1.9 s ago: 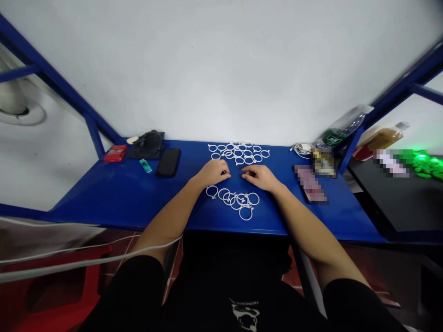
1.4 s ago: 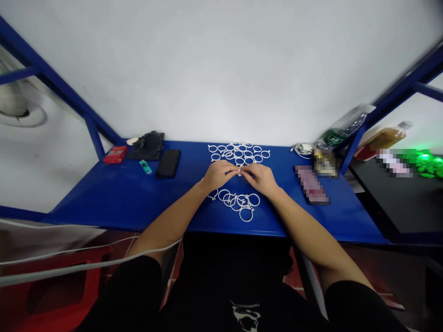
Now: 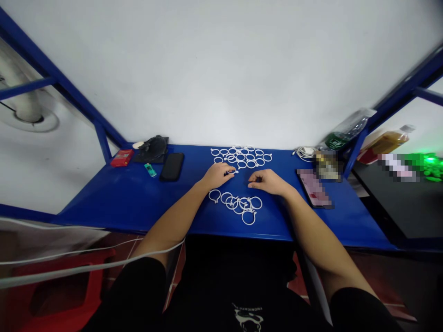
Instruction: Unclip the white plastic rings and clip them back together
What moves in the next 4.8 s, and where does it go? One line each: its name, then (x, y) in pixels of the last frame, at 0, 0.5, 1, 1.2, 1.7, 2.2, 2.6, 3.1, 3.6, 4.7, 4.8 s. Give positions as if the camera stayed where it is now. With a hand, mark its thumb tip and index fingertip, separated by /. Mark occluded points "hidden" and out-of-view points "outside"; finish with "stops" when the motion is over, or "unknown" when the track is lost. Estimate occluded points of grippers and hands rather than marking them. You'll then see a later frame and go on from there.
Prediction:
white plastic ring: (256, 202) (256, 201) (250, 177) (245, 179) (243, 178) (215, 157) (217, 159) hidden hidden hidden hidden
white plastic ring: (244, 203) (244, 203) (244, 203) (244, 203) (244, 203) (244, 203) (247, 200) (250, 190) (249, 186) (245, 182) (245, 182)
left hand: (233, 174)/(236, 170) (231, 171)/(231, 163) (241, 176)/(245, 170) (242, 176)/(245, 174) (240, 174)/(239, 176) (213, 154)/(213, 155) (217, 160)/(215, 157) (225, 164)/(224, 159) (234, 172)/(235, 169) (240, 182)/(241, 180) (239, 182)/(241, 180)
right hand: (248, 185)/(249, 183) (252, 197)/(247, 187) (251, 175)/(247, 172) (248, 176)/(244, 175) (244, 178)/(241, 177) (243, 182)/(242, 178) (239, 196)/(238, 185) (245, 184)/(240, 181) (244, 192)/(242, 185) (246, 185)/(241, 182) (246, 184)/(242, 182)

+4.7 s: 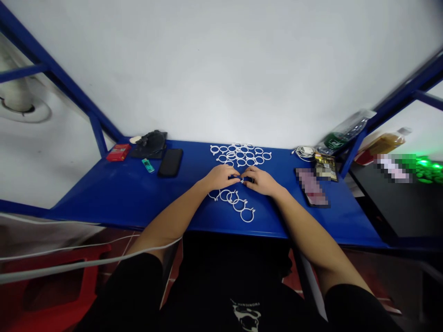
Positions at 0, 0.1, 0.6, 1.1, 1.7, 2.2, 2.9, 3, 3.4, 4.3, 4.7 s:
white plastic ring: (244, 180) (244, 180) (243, 172) (248, 169) (257, 165) hidden hidden hidden hidden hidden hidden
white plastic ring: (232, 197) (232, 197) (232, 197) (232, 197) (234, 187) (232, 180) (239, 179) (241, 179) (241, 178) (254, 162) hidden
white plastic ring: (226, 195) (226, 195) (226, 195) (226, 195) (226, 195) (226, 195) (226, 195) (226, 195) (226, 195) (225, 195) (234, 179)
left hand: (238, 179)/(240, 178) (238, 179)/(240, 177) (241, 174)/(241, 175) (240, 173)/(240, 176) (238, 183)/(235, 181) (234, 176)/(237, 175) (238, 174)/(243, 168) (238, 174)/(243, 167) (240, 174)/(243, 171) (231, 190)/(232, 183) (231, 175)/(232, 176)
right hand: (244, 183)/(240, 179) (245, 182)/(241, 180) (243, 173)/(242, 174) (247, 169)/(245, 170) (254, 164)/(252, 165) (247, 174)/(244, 172) (243, 178)/(242, 179) (243, 178)/(242, 178) (244, 177)/(244, 180) (254, 165)/(253, 159) (246, 173)/(243, 169)

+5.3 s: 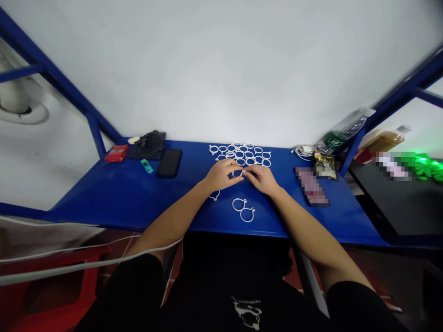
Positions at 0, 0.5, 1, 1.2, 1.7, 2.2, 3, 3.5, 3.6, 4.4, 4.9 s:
white plastic ring: (237, 172) (238, 175) (249, 161) (250, 162) hidden hidden hidden hidden hidden hidden hidden
white plastic ring: (214, 193) (214, 193) (214, 193) (213, 193) (229, 179) (236, 172) (254, 160) hidden hidden hidden hidden
white plastic ring: hidden hidden (208, 184) (208, 184) (208, 184) (208, 184) (208, 184) (225, 167) (230, 168) (238, 169) (262, 160)
left hand: (242, 175)/(243, 169) (242, 177)/(242, 174) (229, 182)/(228, 176) (219, 193)/(222, 180) (231, 174)/(230, 176) (242, 177)/(241, 168) (221, 177)/(216, 170) (228, 161)/(227, 164) (232, 161)/(231, 163) (243, 177)/(241, 166) (245, 193)/(248, 181)
right hand: (244, 173)/(242, 172) (242, 176)/(240, 177) (253, 163)/(250, 159) (254, 163)/(252, 158) (245, 172)/(243, 169) (243, 173)/(241, 173) (257, 158)/(257, 158) (241, 173)/(241, 167) (238, 175)/(238, 169) (244, 169)/(242, 171) (259, 157)/(257, 156)

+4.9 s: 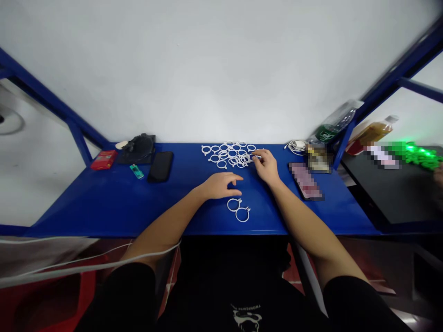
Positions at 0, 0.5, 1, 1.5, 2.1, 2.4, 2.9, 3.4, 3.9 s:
white plastic ring: (254, 158) (242, 166) hidden hidden hidden hidden hidden hidden hidden
white plastic ring: (233, 205) (229, 185) (230, 178) (235, 173) (236, 171) (236, 173) (243, 165) (243, 168) hidden
white plastic ring: (242, 214) (242, 214) (242, 214) (242, 214) (242, 214) (242, 214) (243, 213) (234, 179) (232, 172)
left hand: (240, 192)/(242, 180) (232, 181)/(233, 180) (232, 174)/(232, 175) (234, 173)/(236, 166) (232, 171)/(236, 157) (233, 173)/(238, 160) (249, 208)/(252, 196) (234, 176)/(235, 174) (229, 169)/(234, 162)
right hand: (252, 155)/(250, 154) (243, 166)/(240, 164) (235, 176)/(233, 175) (238, 171)/(236, 172) (238, 170)/(236, 170) (238, 172)/(238, 174) (251, 158)/(250, 158) (248, 162)/(247, 163) (237, 172)/(234, 168)

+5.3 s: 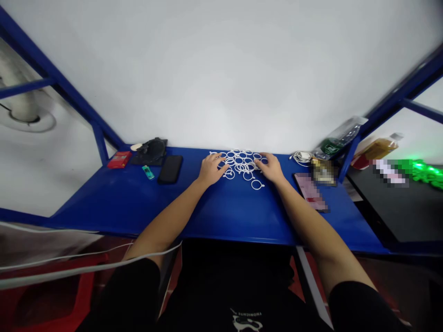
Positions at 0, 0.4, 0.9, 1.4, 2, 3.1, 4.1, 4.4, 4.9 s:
white plastic ring: (257, 184) (257, 184) (257, 184) (257, 184) (257, 184) (238, 176) (239, 177) (237, 188) (237, 190)
left hand: (227, 164)/(226, 158) (233, 158)/(231, 150) (236, 160)/(235, 154) (235, 161)/(235, 156) (232, 156)/(232, 153) (236, 174)/(236, 179) (241, 182)/(236, 187) (243, 193)/(241, 190) (241, 188)/(241, 186)
right hand: (255, 160)/(258, 154) (247, 155)/(249, 149) (243, 162)/(243, 155) (244, 162)/(243, 156) (250, 152)/(250, 149) (236, 179)/(239, 180) (249, 178)/(240, 173) (252, 175)/(246, 170) (249, 179)/(247, 180)

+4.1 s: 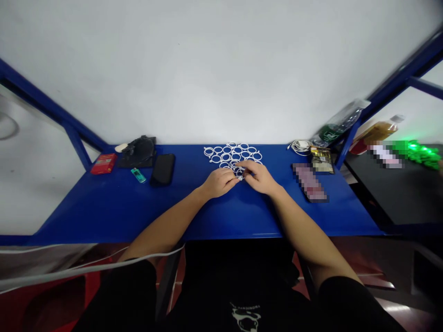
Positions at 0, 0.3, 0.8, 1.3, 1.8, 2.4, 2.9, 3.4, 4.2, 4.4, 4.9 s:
white plastic ring: (237, 177) (237, 190) (236, 194) stops
white plastic ring: hidden (242, 174) (242, 173) (237, 174) (239, 178) (233, 190) (232, 196) (232, 196) hidden hidden hidden
white plastic ring: hidden hidden hidden hidden hidden (257, 167) (252, 167) (237, 178) (231, 197) stops
white plastic ring: hidden hidden hidden hidden hidden hidden hidden hidden (259, 165) (251, 169) (237, 179)
left hand: (239, 180)/(234, 184) (242, 190)/(240, 187) (240, 185)/(239, 182) (235, 174)/(232, 174) (241, 180)/(231, 182) (244, 198)/(234, 192) (238, 178)/(239, 168) (237, 176)/(235, 178) (241, 188)/(242, 186) (239, 183)/(240, 180) (234, 175)/(232, 178)
right hand: (247, 174)/(237, 170) (250, 171)/(243, 166) (247, 174)/(245, 175) (243, 175)/(238, 173) (245, 178)/(236, 179) (255, 170)/(249, 163) (249, 166)/(248, 167) (243, 177)/(239, 176) (261, 171)/(254, 167) (252, 172)/(246, 170) (239, 176)/(239, 176)

